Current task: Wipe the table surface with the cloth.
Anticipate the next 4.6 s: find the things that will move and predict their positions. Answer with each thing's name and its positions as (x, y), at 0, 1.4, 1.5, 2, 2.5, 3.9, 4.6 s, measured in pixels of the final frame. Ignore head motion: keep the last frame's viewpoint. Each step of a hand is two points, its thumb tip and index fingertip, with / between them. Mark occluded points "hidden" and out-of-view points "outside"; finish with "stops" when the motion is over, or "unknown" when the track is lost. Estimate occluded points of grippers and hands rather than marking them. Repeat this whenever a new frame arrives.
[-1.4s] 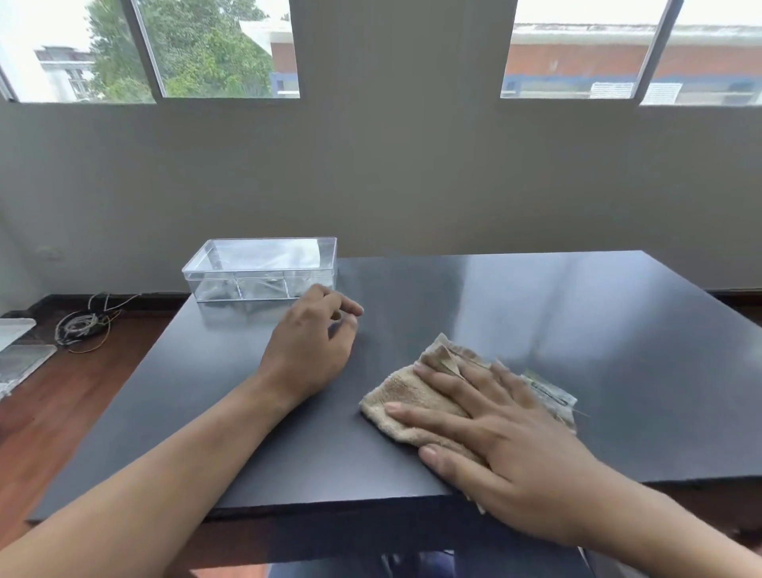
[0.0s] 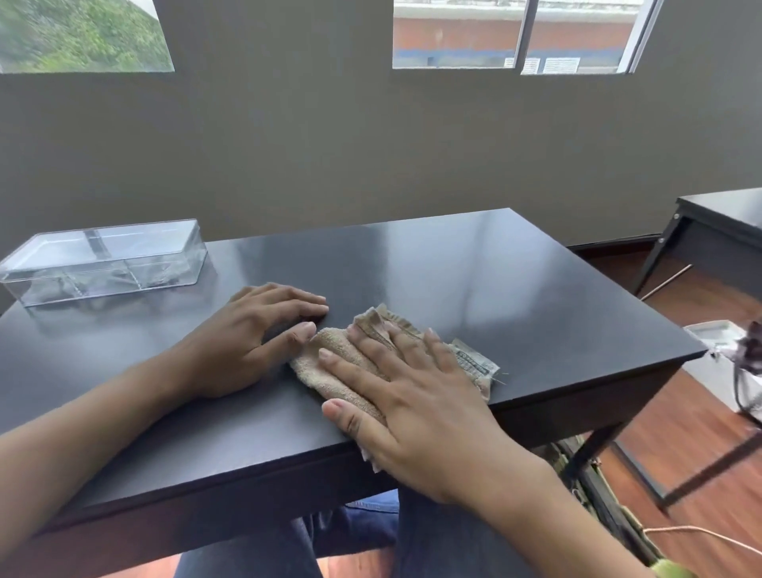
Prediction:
beige cloth: (383, 364) (523, 243) (497, 226) (413, 271) (477, 245) (168, 350) (121, 389)
left hand: (310, 326)/(329, 311) (318, 326)/(338, 311) (318, 322)/(338, 309) (306, 322)/(328, 314) (297, 311)/(315, 305) (13, 397)/(30, 366) outside/(20, 372)
right hand: (332, 401)/(324, 342) (509, 231)/(497, 216) (476, 220)/(474, 208) (382, 276)/(366, 252) (447, 244)/(445, 228) (67, 380)/(102, 333) (5, 453)/(53, 373)

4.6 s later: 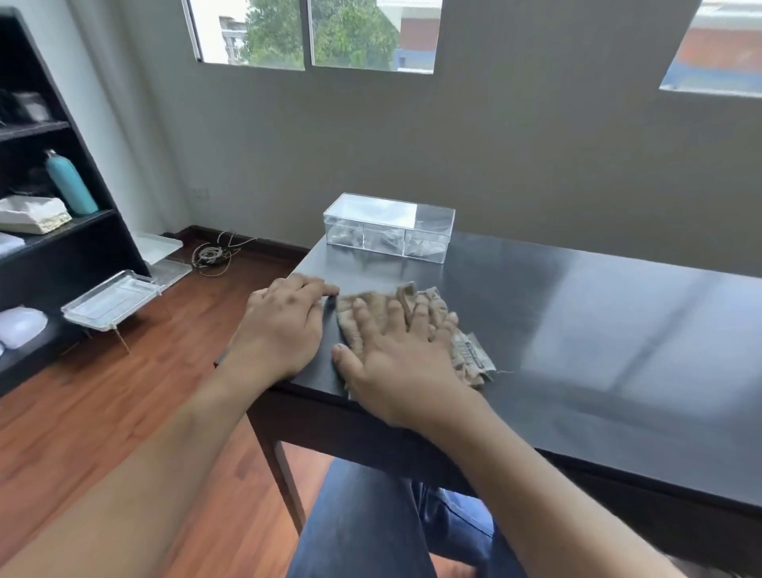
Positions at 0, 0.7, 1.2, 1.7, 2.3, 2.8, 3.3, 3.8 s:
beige cloth: (405, 331) outside outside (684, 359) (714, 388) outside outside outside
left hand: (317, 301)/(336, 291) (587, 361)/(583, 344) (625, 346)/(625, 340) (593, 311)/(581, 305) (708, 306)/(706, 309) outside outside outside
right hand: (340, 345)/(362, 300) (745, 427)/(727, 377) outside (654, 360)/(627, 323) (704, 340)/(702, 294) outside outside outside

